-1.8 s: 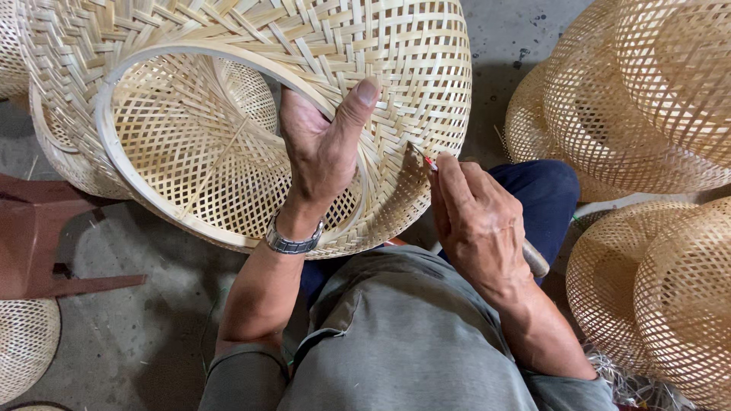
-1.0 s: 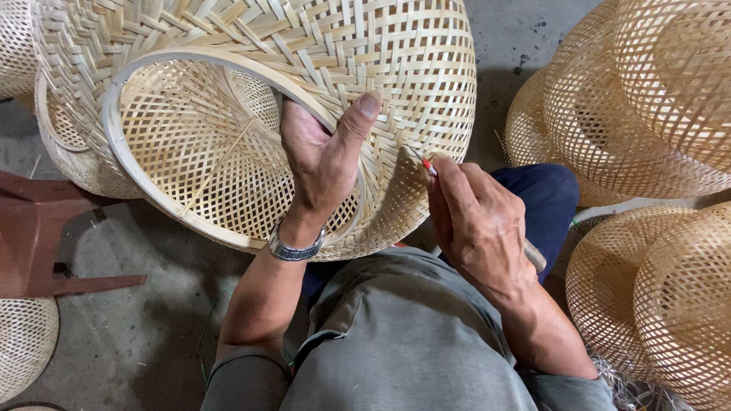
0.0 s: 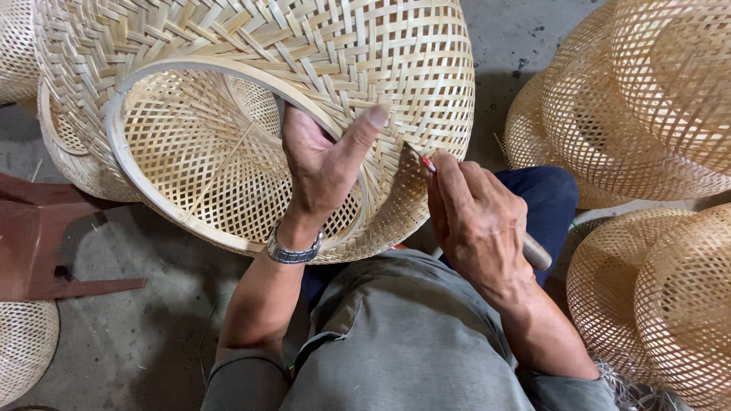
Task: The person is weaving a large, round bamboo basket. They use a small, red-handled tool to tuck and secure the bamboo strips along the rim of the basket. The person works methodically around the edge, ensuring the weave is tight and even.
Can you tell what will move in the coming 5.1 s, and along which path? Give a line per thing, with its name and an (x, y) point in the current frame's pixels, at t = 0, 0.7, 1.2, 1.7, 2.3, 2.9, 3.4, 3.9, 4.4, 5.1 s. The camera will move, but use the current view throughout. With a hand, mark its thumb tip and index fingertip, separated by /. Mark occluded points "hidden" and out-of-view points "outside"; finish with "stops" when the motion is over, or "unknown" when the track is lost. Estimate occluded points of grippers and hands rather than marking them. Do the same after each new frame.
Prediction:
large round woven bamboo basket: (258, 108) (265, 110) (263, 111) (261, 112) (258, 108) (257, 107) (261, 106) (244, 110) stops
knife with red band and wooden handle: (428, 163) (428, 170) (432, 164) (435, 164) (424, 167) (417, 167) (413, 167) (420, 165) (423, 165) (435, 154)
left hand: (375, 114)/(350, 76) (383, 120)/(363, 90) (388, 128)/(369, 97) (394, 140)/(371, 101) (389, 133)/(354, 93) (382, 132)/(349, 90) (385, 135)/(351, 91) (381, 141)/(341, 97) (381, 144)/(340, 99) (384, 148)/(355, 111)
right hand: (432, 180)/(438, 158) (431, 185)/(436, 160) (438, 182)/(445, 164) (437, 179)/(445, 167) (421, 191)/(438, 146) (416, 189)/(433, 146) (412, 192)/(434, 145) (419, 193)/(429, 141) (429, 189)/(431, 147) (441, 182)/(450, 152)

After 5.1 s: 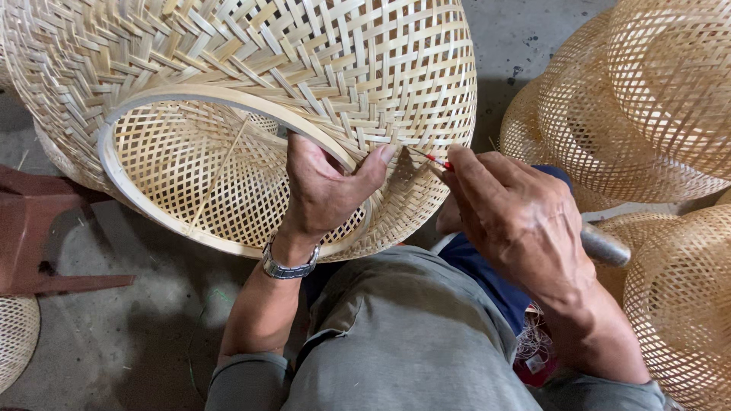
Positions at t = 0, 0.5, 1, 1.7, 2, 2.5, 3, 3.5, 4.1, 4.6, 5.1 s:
knife with red band and wooden handle: (439, 161) (431, 174) (424, 179) (427, 177) (431, 179) (423, 180) (419, 180) (424, 183) (444, 169) (435, 173) (421, 181)
left hand: (387, 153)/(359, 116) (373, 150)/(334, 114) (369, 153)/(343, 123) (379, 155)/(352, 122) (376, 152)/(338, 111) (385, 163)/(344, 119) (388, 162)/(339, 114) (388, 159)/(341, 117) (397, 169)/(362, 124) (394, 156)/(364, 122) (388, 157)/(347, 123)
right hand: (444, 189)/(453, 159) (433, 191)/(442, 161) (429, 194)/(433, 166) (432, 189)/(441, 166) (435, 194)/(442, 168) (427, 202)/(441, 166) (416, 202)/(434, 167) (425, 199)/(432, 170) (477, 192)/(476, 178) (452, 190)/(459, 155) (427, 200)/(439, 164)

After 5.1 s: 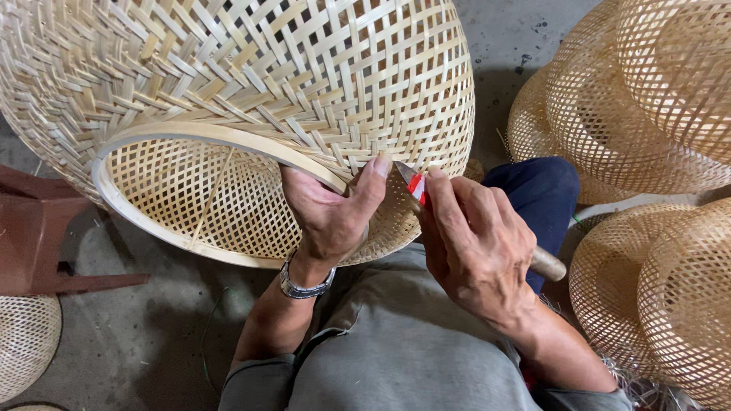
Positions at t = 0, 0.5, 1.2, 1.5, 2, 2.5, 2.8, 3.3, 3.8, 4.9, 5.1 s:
large round woven bamboo basket: (238, 120) (241, 121) (252, 130) (258, 131) (264, 130) (267, 129) (268, 129) (265, 129) (266, 129) (261, 130) (256, 128)
knife with red band and wooden handle: (417, 187) (456, 216) (451, 222) (419, 233) (413, 241) (411, 238) (404, 237) (408, 239) (434, 228) (431, 222) (404, 230)
left hand: (382, 163)/(339, 129) (382, 170)/(338, 130) (374, 192)/(309, 130) (375, 195)/(314, 130) (375, 197)/(317, 136) (380, 195)/(319, 137) (378, 194)/(313, 129) (379, 194)/(320, 133) (382, 197)/(323, 139) (388, 199)/(322, 141) (386, 188)/(317, 137)
right hand: (425, 206)/(434, 171) (431, 221)/(437, 177) (421, 207)/(433, 175) (410, 204)/(413, 176) (413, 210)/(410, 181) (412, 213)/(409, 182) (414, 208)/(405, 180) (411, 217)/(404, 184) (405, 221)/(404, 185) (400, 218)/(400, 188) (386, 238)/(387, 207)

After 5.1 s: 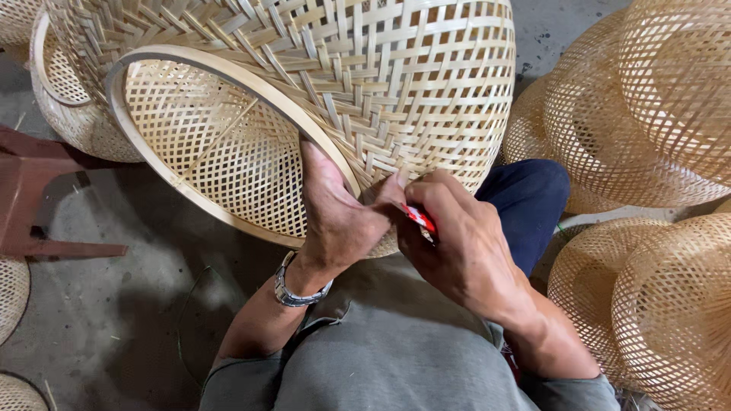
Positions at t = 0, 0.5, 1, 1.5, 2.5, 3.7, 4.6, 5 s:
large round woven bamboo basket: (282, 103) (272, 103) (273, 100) (274, 100) (258, 94) (267, 98) (259, 94) (260, 96)
knife with red band and wooden handle: (420, 220) (483, 205) (448, 196) (450, 192) (452, 192) (469, 205) (445, 186) (442, 182)
left hand: (406, 177)/(344, 117) (401, 179)/(339, 115) (408, 181)/(355, 124) (411, 182)/(363, 126) (413, 160)/(365, 122) (412, 176)/(364, 135) (385, 128)/(348, 78) (393, 135)/(354, 91)
right hand: (400, 227)/(407, 195) (475, 206)/(476, 175) (447, 210)/(465, 206) (456, 210)/(480, 211) (442, 206)/(470, 162) (418, 203)/(434, 173) (448, 201)/(454, 175) (439, 196)/(447, 178)

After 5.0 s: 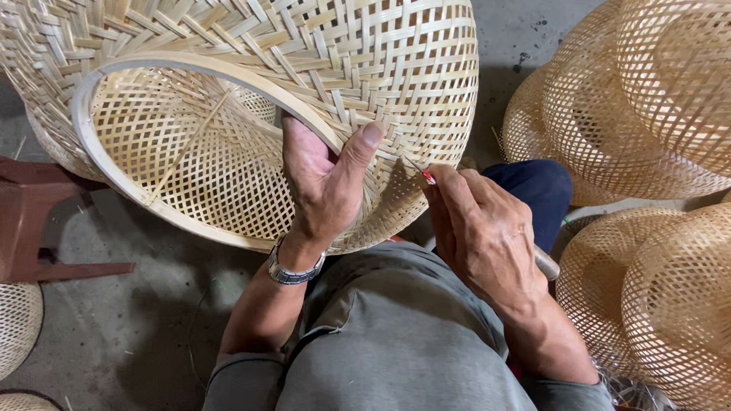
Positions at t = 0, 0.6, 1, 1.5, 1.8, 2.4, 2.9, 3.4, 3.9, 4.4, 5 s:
left hand: (374, 132)/(333, 89) (376, 133)/(340, 101) (375, 140)/(338, 99) (378, 144)/(345, 105) (380, 148)/(348, 107) (382, 149)/(348, 110) (390, 151)/(350, 109) (394, 149)/(356, 109) (387, 151)/(352, 111) (384, 148)/(343, 110) (383, 147)/(345, 110)
right hand: (427, 191)/(433, 172) (433, 187)/(439, 170) (430, 193)/(436, 175) (437, 194)/(441, 181) (442, 196)/(447, 183) (438, 195)/(446, 187) (441, 183)/(449, 178) (431, 188)/(439, 165) (430, 190)/(438, 169) (429, 193)/(443, 160) (426, 185)/(437, 145)

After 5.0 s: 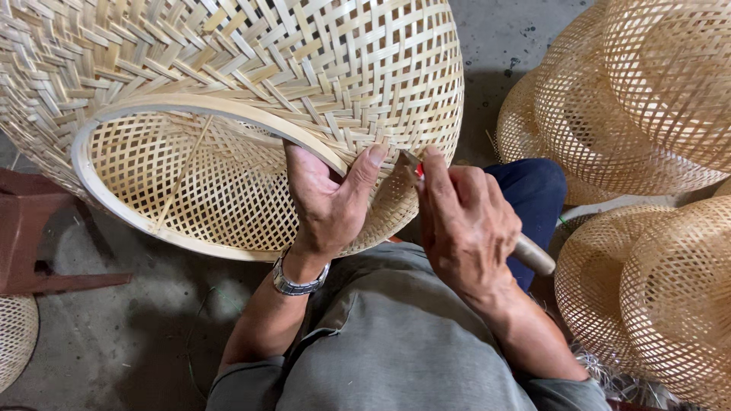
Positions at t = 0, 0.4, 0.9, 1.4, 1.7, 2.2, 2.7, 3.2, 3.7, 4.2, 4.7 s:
knife with red band and wooden handle: (420, 171) (448, 210) (445, 193) (444, 194) (425, 182) (417, 176) (421, 170) stops
left hand: (376, 151)/(337, 115) (373, 157)/(328, 115) (376, 163)/(334, 126) (373, 157)/(327, 118) (373, 156)/(330, 118) (380, 157)/(340, 119) (381, 152)/(339, 113) (362, 145)/(332, 114) (369, 148)/(338, 117) (357, 139)/(341, 136) (365, 146)/(345, 129)
right hand: (419, 188)/(428, 149) (404, 210)/(412, 164) (397, 196)/(411, 162) (427, 193)/(430, 169) (425, 196)/(433, 169) (421, 195)/(427, 171) (427, 190)/(431, 162) (421, 195)/(433, 165) (421, 189)/(433, 172) (420, 189)/(432, 178) (424, 186)/(440, 185)

